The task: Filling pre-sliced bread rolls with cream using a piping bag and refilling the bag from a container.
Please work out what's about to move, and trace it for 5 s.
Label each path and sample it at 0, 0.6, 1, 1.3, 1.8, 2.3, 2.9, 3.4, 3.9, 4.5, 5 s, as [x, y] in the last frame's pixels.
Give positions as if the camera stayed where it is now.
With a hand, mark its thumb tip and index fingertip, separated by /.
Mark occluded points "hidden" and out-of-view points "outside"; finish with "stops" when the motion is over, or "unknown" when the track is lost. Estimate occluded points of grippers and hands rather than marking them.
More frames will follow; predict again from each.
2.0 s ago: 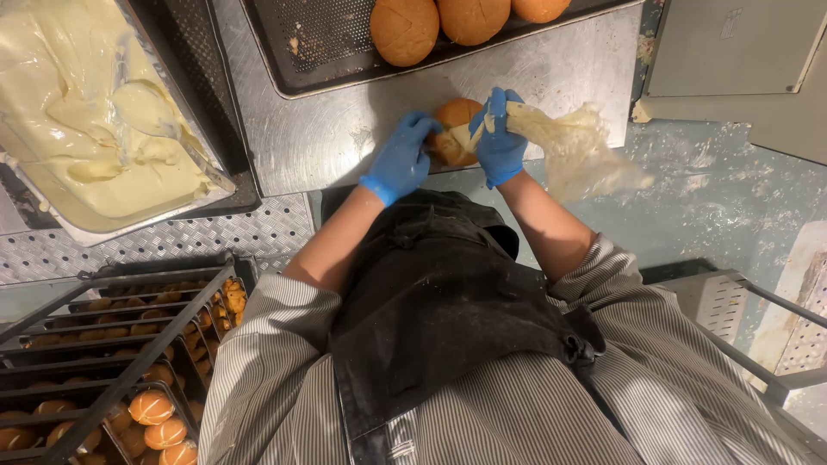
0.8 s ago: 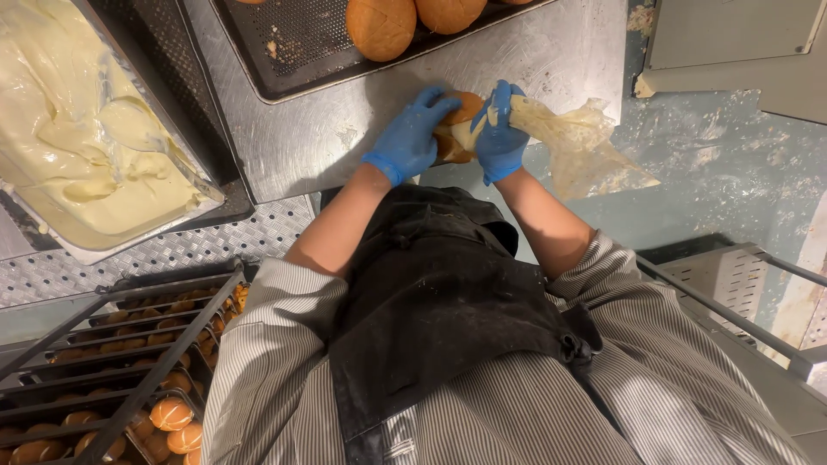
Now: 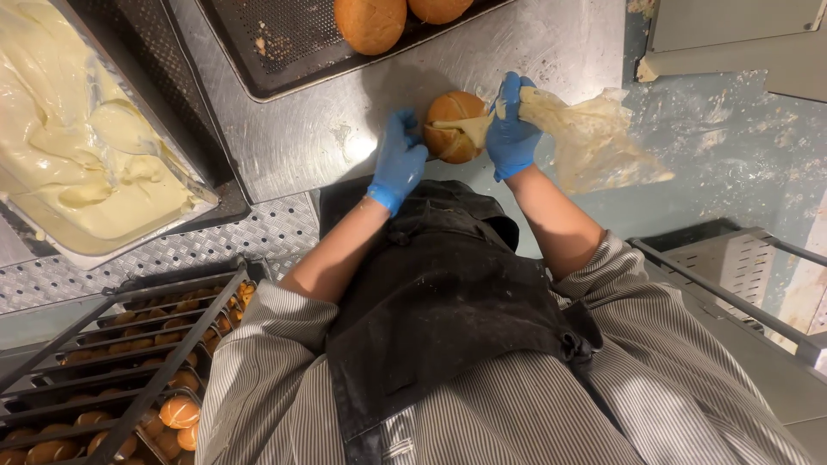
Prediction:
clear plastic piping bag: [532, 112] [531, 82] [675, 111] [688, 140] [597, 114] [181, 145] outside [24, 191] outside [70, 237] [42, 224]
round sliced bread roll: [455, 127] [455, 124] [488, 119] [456, 110] [283, 68] [274, 11] stops
left hand: [416, 148]/[411, 112] [434, 160]/[433, 126] [483, 148]/[465, 102] [441, 129]/[444, 91] [298, 81]/[241, 61] [182, 209]/[171, 187] outside outside outside [29, 187]/[32, 139] [53, 196]/[41, 152]
right hand: [506, 84]/[501, 94] [502, 63]/[501, 67] [695, 77]/[674, 100] [708, 99]/[687, 142] [548, 109]/[545, 106] [274, 208]/[262, 162] outside [45, 128]/[24, 118] outside [46, 162]/[55, 162] [35, 172]/[20, 189]

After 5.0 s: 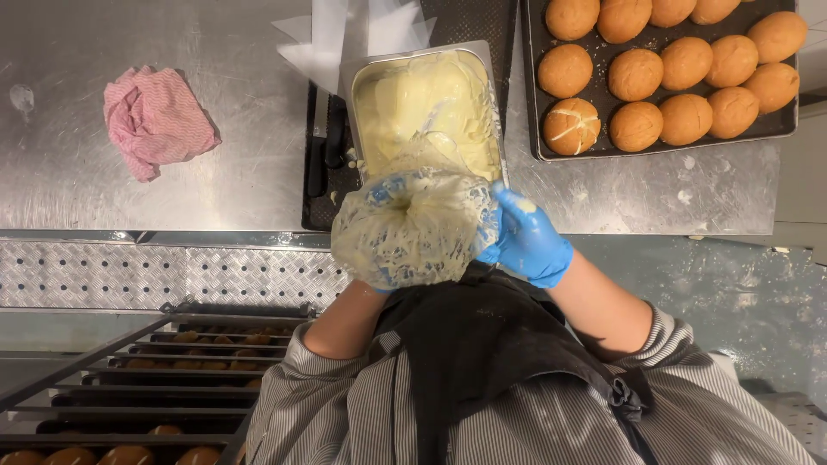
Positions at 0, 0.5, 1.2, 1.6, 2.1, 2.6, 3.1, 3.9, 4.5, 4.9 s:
clear plastic piping bag: [413, 220] [398, 189] [415, 154] [439, 177] [435, 211] [413, 250] [351, 255] [355, 256] [341, 265] [335, 265]
cream-coated metal spoon: [466, 190] [466, 190] hidden hidden hidden [457, 165] [455, 163] [424, 80] [406, 119] [407, 130]
left hand: [400, 202]/[395, 171] [426, 186]/[413, 155] [448, 185]/[441, 162] [448, 185]/[440, 161] [416, 227]/[407, 204] [407, 247]/[398, 223] [391, 256]/[382, 231] [363, 262]/[353, 235] [333, 268]/[322, 242] [322, 270]/[313, 241]
right hand: [501, 189]/[466, 195] [510, 184]/[502, 207] [407, 185]/[438, 185] [405, 236]/[408, 225] [500, 176]/[460, 186] [495, 212]/[515, 221] [472, 198]/[494, 180] [453, 104]/[446, 92] [424, 135]/[425, 135] [424, 144]/[426, 139]

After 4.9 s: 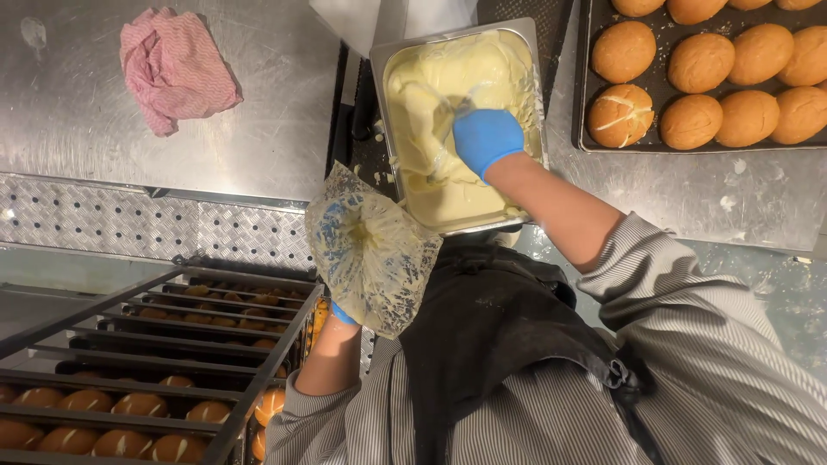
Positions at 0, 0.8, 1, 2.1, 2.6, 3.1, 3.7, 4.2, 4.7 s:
clear plastic piping bag: [367, 248] [372, 234] [382, 225] [453, 147] [388, 185] [373, 198] [420, 161] [428, 138] [423, 161]
cream-coated metal spoon: [450, 106] [431, 154] [457, 142] [582, 172] [535, 133] [498, 185] [581, 146] [572, 173] [556, 174]
steel container of cream: [463, 128] [448, 120] [450, 119] [450, 119] [451, 127] [457, 120] [483, 138] stops
left hand: [354, 253]/[345, 221] [351, 267]/[345, 232] [355, 257]/[350, 222] [436, 160]/[438, 131] [371, 186]/[367, 155] [361, 210]/[362, 172] [445, 169]/[436, 128] [448, 157]/[437, 127] [444, 174]/[441, 144]
right hand: [470, 124]/[471, 119] [470, 167]/[464, 174] [498, 166]/[489, 169] [592, 240]/[586, 189] [552, 163]/[554, 156] [516, 195]/[518, 198] [600, 187]/[579, 179] [595, 241]/[594, 192] [569, 187]/[563, 176]

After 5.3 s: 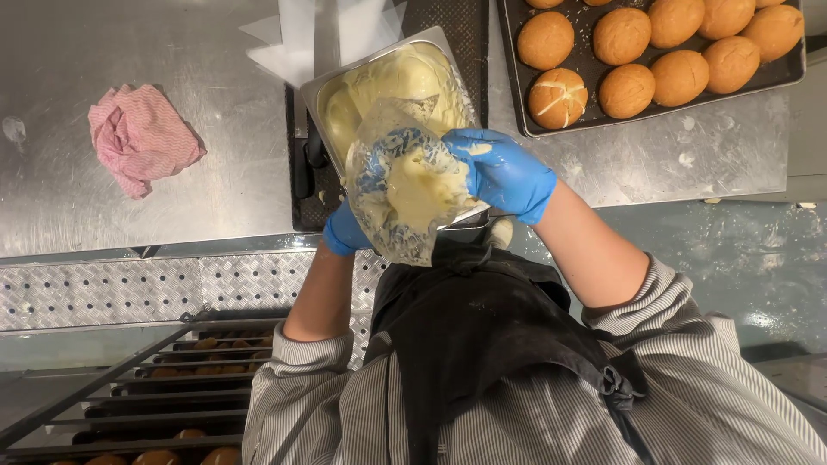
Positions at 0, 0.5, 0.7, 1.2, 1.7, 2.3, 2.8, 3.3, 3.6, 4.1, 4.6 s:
clear plastic piping bag: [411, 181] [400, 173] [400, 155] [436, 116] [445, 133] [472, 139] [518, 104] [488, 183] [512, 159] [511, 195] [680, 177]
left hand: [399, 207]/[406, 161] [379, 194]/[382, 149] [374, 194]/[377, 140] [385, 130]/[396, 112] [413, 154]/[413, 138] [480, 175]/[451, 77] [399, 203]/[412, 208] [416, 173]/[451, 157] [413, 214]/[450, 220] [281, 204]/[322, 185] [508, 145]/[507, 112]
right hand: [460, 143]/[434, 144] [448, 143]/[431, 142] [453, 108]/[438, 113] [514, 123]/[511, 65] [458, 135]/[438, 93] [434, 179]/[433, 130] [510, 81]/[491, 103] [440, 197]/[423, 160] [516, 133]/[494, 155] [514, 184]/[497, 202] [753, 144]/[717, 151]

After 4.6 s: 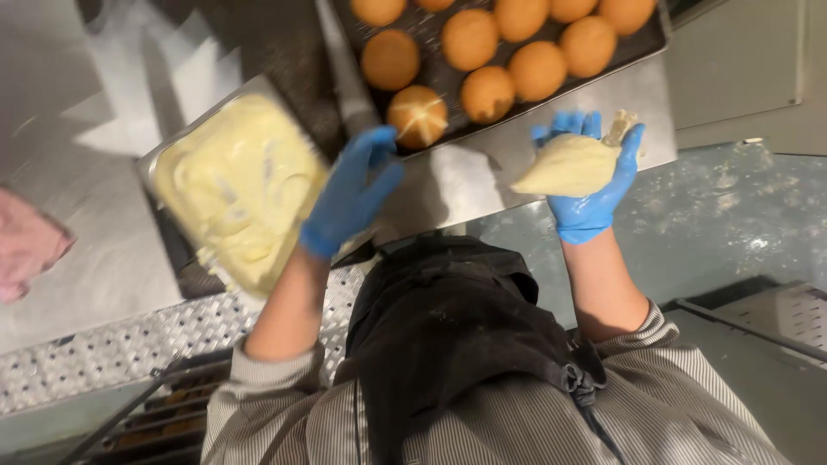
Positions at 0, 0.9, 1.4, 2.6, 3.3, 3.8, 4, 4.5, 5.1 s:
clear plastic piping bag: [575, 165] [651, 132] [613, 141] [587, 137] [579, 141] [586, 148] [583, 148] stops
round sliced bread roll: [488, 94] [521, 136] [523, 143] [538, 147] [547, 144] [553, 146] [555, 141] [557, 140] [564, 133]
left hand: [395, 172]/[387, 137] [518, 172]/[491, 130] [513, 182]/[499, 151] [493, 190]/[503, 167] [495, 191]/[504, 162] [498, 189]/[510, 166] [500, 186]/[503, 156] [501, 191]/[509, 163] [503, 177]/[513, 153]
right hand: [635, 121]/[601, 136] [695, 101]/[673, 108] [658, 106]/[632, 114] [604, 121]/[586, 133] [597, 118]/[578, 130] [599, 135]/[581, 142] [597, 130]/[580, 140] [600, 128]/[579, 140] [602, 148]/[575, 154]

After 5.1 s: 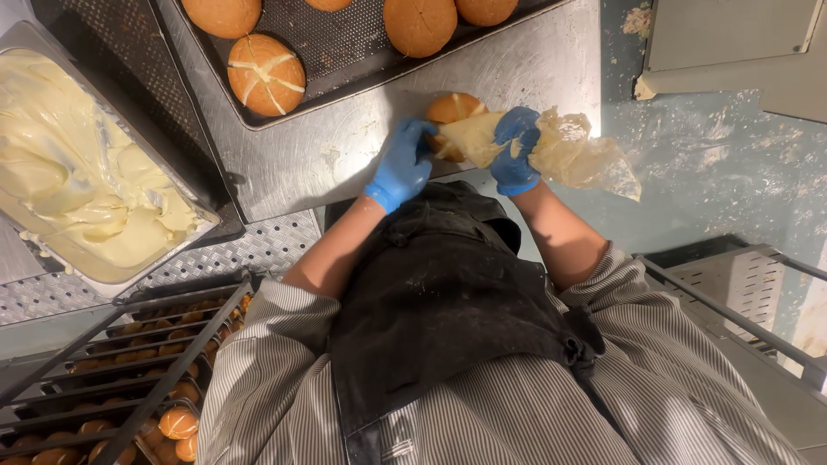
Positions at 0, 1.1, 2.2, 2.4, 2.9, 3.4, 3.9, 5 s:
clear plastic piping bag: [510, 139] [628, 121] [650, 137] [655, 140] [602, 131] [535, 142] [501, 136] [505, 143]
round sliced bread roll: [456, 125] [481, 128] [359, 52] stops
round sliced bread roll: [221, 10] [221, 10] [237, 3] outside [441, 144] [439, 146] [437, 145] [445, 146]
left hand: [422, 160]/[434, 132] [464, 126]/[468, 110] [281, 27]/outside [309, 36]/outside [447, 176]/[423, 126] [433, 183]/[429, 160] [424, 188]/[424, 160] [406, 162]/[422, 133]
right hand: [530, 135]/[505, 138] [680, 108]/[654, 95] [721, 120]/[676, 117] [724, 126]/[679, 124] [662, 107]/[620, 109] [576, 112]/[548, 122] [495, 127]/[481, 140] [513, 122]/[493, 127]

